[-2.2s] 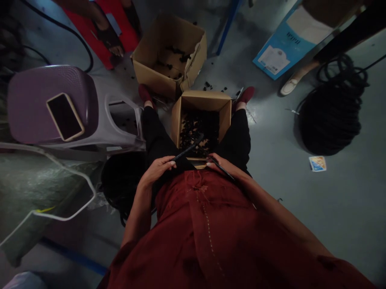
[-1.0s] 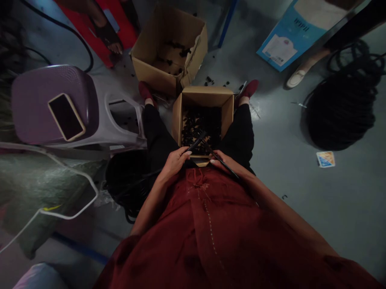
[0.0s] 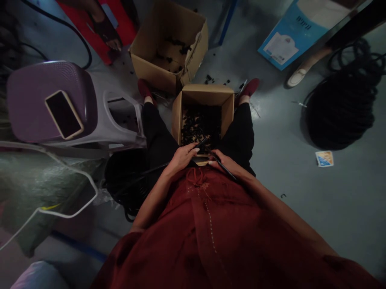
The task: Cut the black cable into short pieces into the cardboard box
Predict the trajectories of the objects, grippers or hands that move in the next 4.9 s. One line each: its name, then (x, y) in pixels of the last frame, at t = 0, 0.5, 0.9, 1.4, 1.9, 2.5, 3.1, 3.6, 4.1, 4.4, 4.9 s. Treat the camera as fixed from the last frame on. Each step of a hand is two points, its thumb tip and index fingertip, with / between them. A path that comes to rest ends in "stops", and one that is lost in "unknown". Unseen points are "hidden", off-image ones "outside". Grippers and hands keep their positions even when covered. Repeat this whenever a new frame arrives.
black cable: (199, 145) (197, 145) (198, 146) (198, 144) (203, 146) (205, 147) (213, 150) (218, 156) (205, 147) (200, 139) (205, 140)
large black-handled scissors: (215, 158) (214, 157) (215, 157) (214, 156) (217, 157) (219, 157) (230, 149) (231, 145) (231, 142) (229, 155) (225, 157)
left hand: (198, 149)/(201, 148) (198, 148)/(201, 145) (198, 147)/(201, 144) (198, 148)/(202, 149) (202, 149)/(203, 156) (204, 150)/(206, 156) (214, 155)/(214, 140) (217, 166)/(223, 155) (205, 151)/(208, 152) (200, 145)/(202, 138) (205, 148)/(206, 141)
right hand: (209, 163)/(208, 153) (208, 162)/(206, 154) (208, 160)/(207, 156) (210, 160)/(210, 159) (214, 161)/(213, 161) (215, 161)/(213, 160) (226, 154)/(222, 154) unknown

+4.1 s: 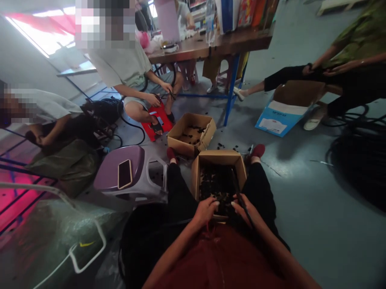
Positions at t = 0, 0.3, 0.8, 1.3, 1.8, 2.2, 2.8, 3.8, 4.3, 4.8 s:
black cable: (216, 199) (212, 192) (216, 193) (219, 196) (220, 199) (220, 199) (219, 204) (217, 205) (214, 205) (214, 196)
large black-handled scissors: (239, 196) (241, 210) (236, 212) (236, 212) (235, 212) (233, 212) (235, 214) (236, 214) (236, 215) (239, 201)
left hand: (216, 203)/(220, 205) (211, 197)/(213, 191) (216, 199)/(217, 194) (219, 202)/(221, 197) (220, 203)/(224, 201) (219, 203)/(222, 200) (219, 206)/(221, 210) (213, 210)/(216, 210) (211, 208)/(213, 208) (212, 202)/(216, 199)
right hand: (233, 203)/(234, 198) (238, 221)/(238, 211) (233, 220)/(232, 211) (231, 221)/(231, 212) (232, 219)/(231, 215) (232, 220)/(232, 217) (236, 222)/(236, 220) (238, 222)/(238, 222) (238, 222)/(238, 222) (236, 207)/(237, 209)

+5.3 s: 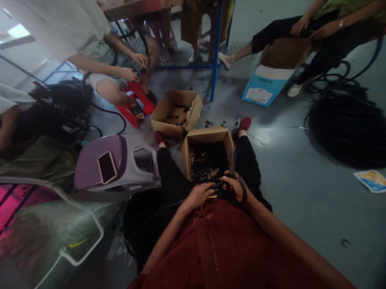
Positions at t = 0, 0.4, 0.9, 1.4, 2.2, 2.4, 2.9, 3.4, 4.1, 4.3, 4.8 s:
black cable: (217, 185) (217, 183) (202, 169) (204, 168) (206, 173) (205, 174) (205, 173) (207, 172) (209, 175) stops
large black-handled scissors: (234, 173) (236, 169) (231, 177) (226, 183) (224, 184) (224, 185) stops
left hand: (213, 191)/(218, 186) (213, 190)/(216, 189) (199, 176)/(200, 173) (201, 176)/(202, 173) (203, 181)/(205, 179) (206, 178)/(207, 175) (204, 176)/(206, 174) (205, 177)/(207, 174) (207, 179)/(210, 175) stops
right hand: (223, 176)/(227, 172) (226, 173)/(229, 170) (228, 185)/(228, 182) (226, 192)/(224, 187) (221, 190)/(218, 182) (220, 193)/(217, 185) (218, 194)/(217, 186) (218, 192)/(216, 184) (217, 191)/(215, 184) (218, 191)/(216, 185) (219, 191)/(219, 188)

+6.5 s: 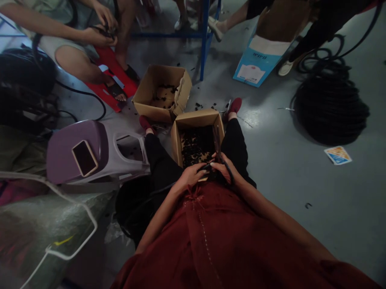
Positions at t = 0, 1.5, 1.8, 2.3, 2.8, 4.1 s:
black cable: (207, 165) (198, 158) (198, 160) (198, 162) (198, 166) (206, 172)
large black-handled scissors: (219, 156) (215, 171) (214, 170) (214, 171) (214, 172) (218, 156)
left hand: (205, 172)/(209, 164) (195, 164)/(198, 160) (197, 165)/(199, 161) (197, 165)/(199, 162) (196, 165)/(196, 173) (206, 176)/(208, 174)
right hand: (212, 164)/(214, 157) (209, 177)/(208, 169) (210, 175)/(209, 172) (211, 176)/(212, 175) (212, 177)/(214, 176) (212, 167)/(214, 160)

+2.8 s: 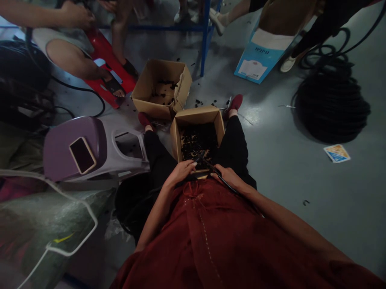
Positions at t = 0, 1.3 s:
black cable: (198, 164) (206, 169)
large black-handled scissors: (214, 169) (218, 154)
left hand: (196, 162)/(196, 170) (206, 174)/(208, 172)
right hand: (212, 175)/(214, 174) (212, 165)/(214, 158)

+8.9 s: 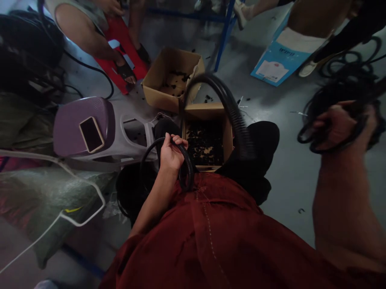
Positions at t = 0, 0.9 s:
black cable: (179, 146) (187, 126)
large black-handled scissors: (353, 112) (219, 143)
left hand: (167, 133)/(173, 137) (173, 121)/(179, 122)
right hand: (326, 113)/(337, 107) (211, 157)/(211, 149)

